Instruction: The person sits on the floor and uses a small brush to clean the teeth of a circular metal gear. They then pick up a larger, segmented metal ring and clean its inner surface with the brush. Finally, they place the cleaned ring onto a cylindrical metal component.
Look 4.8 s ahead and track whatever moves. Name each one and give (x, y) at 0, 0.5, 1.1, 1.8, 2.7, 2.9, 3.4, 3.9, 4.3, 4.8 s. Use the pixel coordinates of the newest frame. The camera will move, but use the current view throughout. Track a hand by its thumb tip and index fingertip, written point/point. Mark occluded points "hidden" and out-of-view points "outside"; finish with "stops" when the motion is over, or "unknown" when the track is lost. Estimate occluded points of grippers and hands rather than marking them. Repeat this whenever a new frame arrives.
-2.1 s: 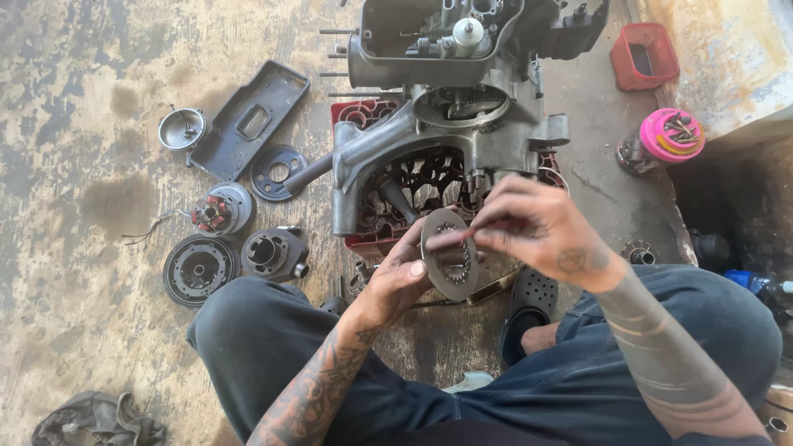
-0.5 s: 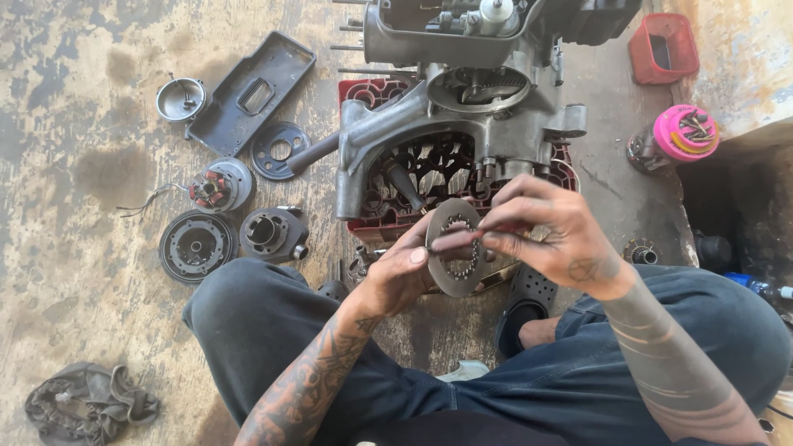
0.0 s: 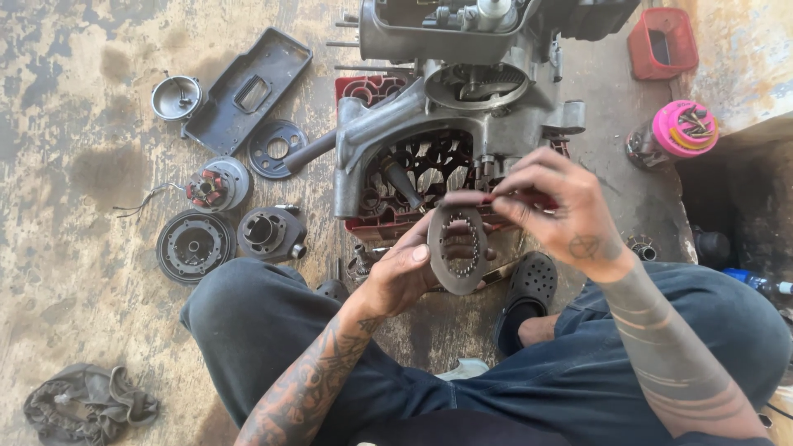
small red-handled brush: (496, 198) (486, 219) (483, 231) (491, 213) (484, 238) (486, 228) (490, 216) (480, 251) (483, 246) (492, 260)
left hand: (425, 254)/(476, 196) (420, 257)/(457, 194) (416, 254)/(454, 200) (417, 252)/(461, 192) (413, 254)/(453, 198) (422, 254)/(460, 198) (419, 253)/(462, 196) (417, 256)/(449, 206) (423, 256)/(455, 203) (423, 256)/(462, 199)
right hand: (497, 203)/(497, 191) (487, 223)/(484, 212) (481, 235)/(477, 225) (491, 214)/(487, 208) (484, 245)/(478, 237) (489, 235)/(484, 225) (491, 220)/(489, 210) (480, 260)/(477, 249) (483, 252)/(477, 244) (489, 268)/(482, 256)

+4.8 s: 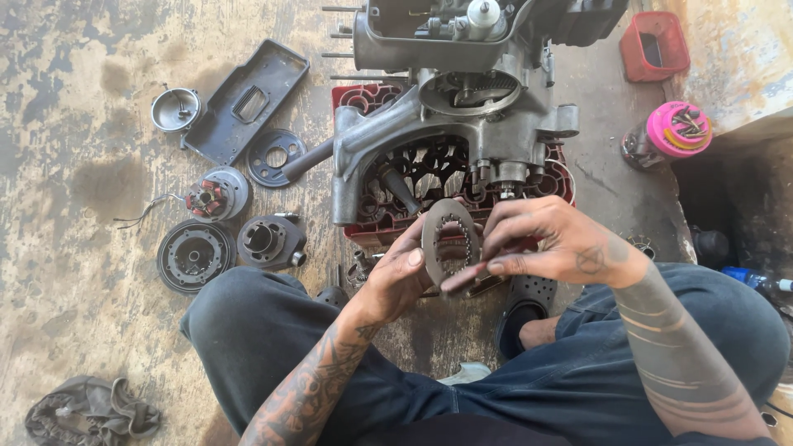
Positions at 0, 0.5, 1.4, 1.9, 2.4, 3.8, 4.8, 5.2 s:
toothed metal ring plate: (451, 245) (441, 243) (441, 243) (430, 247) (429, 247) (435, 267) (448, 274) (451, 276)
small red-handled brush: (488, 264) (499, 250) (508, 243) (511, 234) (519, 214) (509, 229) (497, 234) (505, 218)
left hand: (419, 261)/(457, 205) (407, 256)/(453, 209) (399, 249)/(452, 210) (381, 235)/(448, 218) (380, 229)/(453, 222) (378, 233)/(463, 246) (400, 256)/(465, 229) (409, 265)/(480, 226)
right hand: (485, 271)/(478, 260) (499, 259)/(493, 255) (511, 253)/(504, 240) (511, 246)/(505, 233) (517, 222)/(517, 213) (508, 234)/(509, 231) (491, 237)/(491, 233) (504, 224)/(504, 215)

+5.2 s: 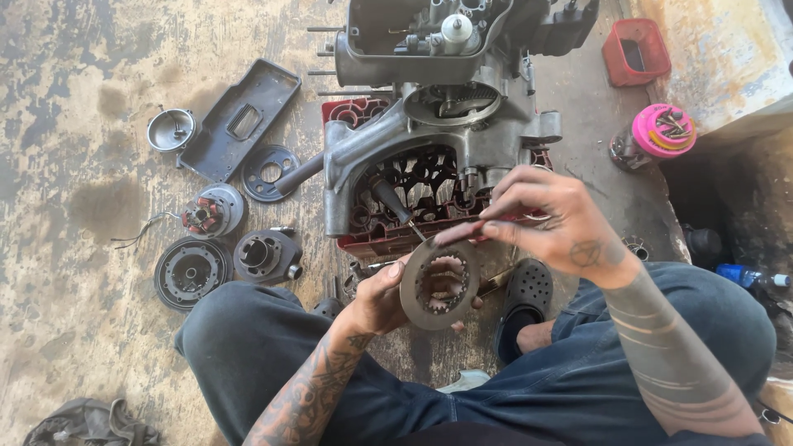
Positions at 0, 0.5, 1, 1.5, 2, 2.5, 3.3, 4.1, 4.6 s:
small red-handled brush: (488, 223) (476, 234) (461, 257) (473, 240) (466, 254) (464, 263) (530, 174) (514, 215) (512, 226)
left hand: (397, 272)/(467, 232) (401, 270)/(462, 236) (399, 270)/(457, 233) (406, 270)/(459, 240) (412, 265)/(464, 230) (406, 269)/(450, 234) (412, 272)/(458, 236) (411, 272)/(461, 233) (410, 274)/(463, 242)
right hand: (488, 229)/(487, 220) (477, 239)/(477, 233) (457, 264)/(459, 255) (476, 250)/(471, 240) (463, 261)/(464, 252) (464, 272)/(463, 264) (526, 176)/(531, 172) (506, 223)/(507, 209) (509, 238)/(507, 225)

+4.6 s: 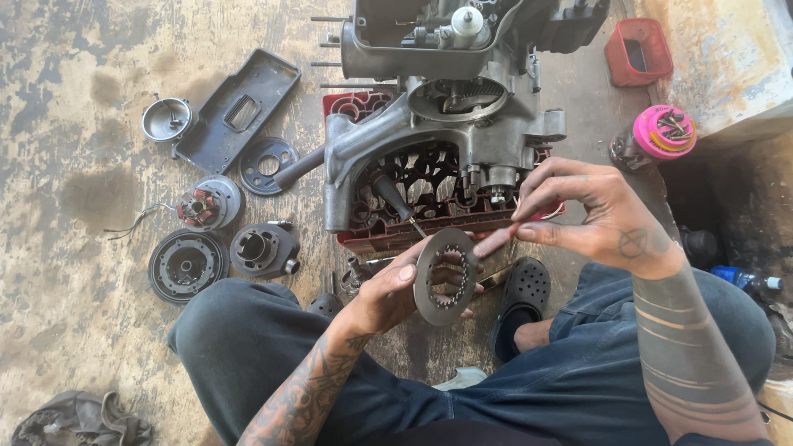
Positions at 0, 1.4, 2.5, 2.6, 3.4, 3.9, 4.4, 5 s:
small red-handled brush: (518, 225) (524, 235) (515, 242) (512, 237) (461, 272) (481, 237) (480, 231) (465, 249)
left hand: (413, 272)/(467, 240) (423, 278)/(466, 247) (423, 281)/(470, 242) (422, 281)/(474, 241) (414, 270)/(459, 239) (413, 261)/(471, 250) (417, 248)/(461, 245) (408, 252)/(452, 220)
right hand: (515, 237)/(513, 224) (526, 244)/(522, 233) (515, 250)/(511, 238) (511, 246)/(507, 235) (456, 277)/(456, 272) (477, 246)/(485, 237) (472, 240)/(480, 231) (456, 260)/(459, 256)

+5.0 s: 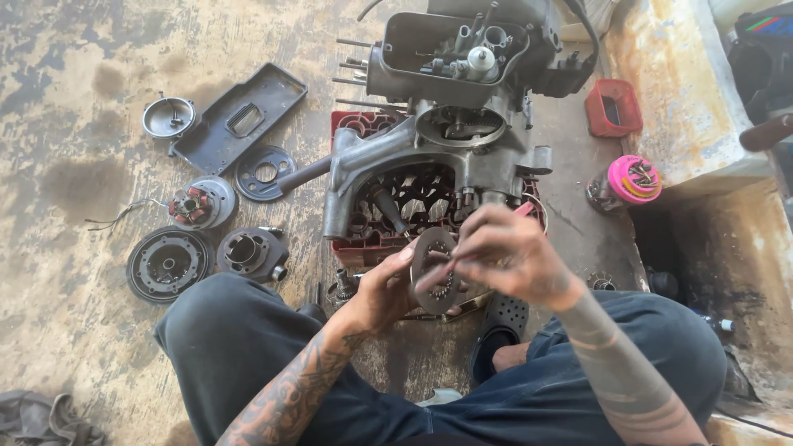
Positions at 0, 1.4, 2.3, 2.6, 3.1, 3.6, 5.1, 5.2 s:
toothed metal ring plate: (436, 270) (419, 271) stops
small red-handled brush: (462, 256) (494, 189) (495, 202) (495, 211) (495, 211) (491, 215) (491, 219) (481, 227)
left hand: (410, 254)/(450, 231) (391, 258)/(438, 242) stops
right hand: (453, 266)/(456, 262) (483, 193)/(487, 189) (487, 205)/(489, 200) (486, 216)/(489, 210) (486, 216)/(490, 210) (482, 221)/(485, 215) (482, 223)/(485, 215) (472, 236)/(477, 226)

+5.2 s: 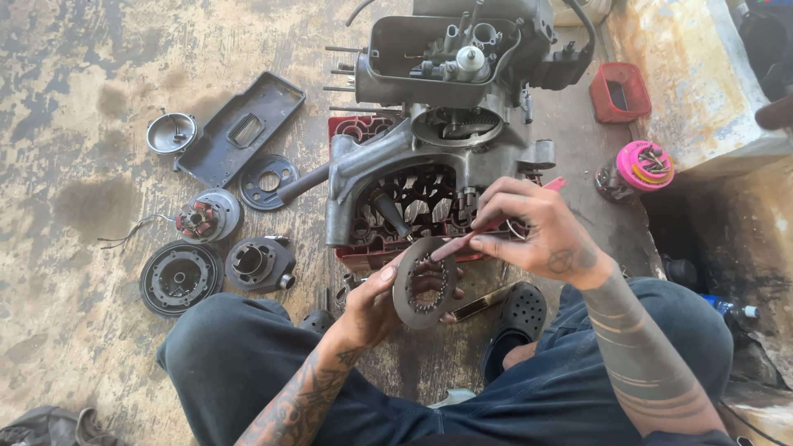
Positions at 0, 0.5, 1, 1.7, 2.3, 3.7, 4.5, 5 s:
small red-handled brush: (481, 232) (484, 230) (474, 215) (468, 227) (494, 178) (495, 200) (478, 245) (477, 238)
left hand: (389, 273)/(445, 235) (404, 272)/(457, 232) (398, 274)/(450, 231) (400, 270)/(452, 233) (400, 277)/(445, 230) (404, 283)/(449, 236) (396, 282)/(443, 235) (401, 277)/(446, 235)
right hand: (472, 241)/(477, 230) (474, 235)/(479, 226) (464, 223)/(470, 215) (460, 235)/(466, 225) (489, 182)/(496, 173) (486, 198)/(487, 203) (474, 248)/(466, 249) (471, 253)/(475, 236)

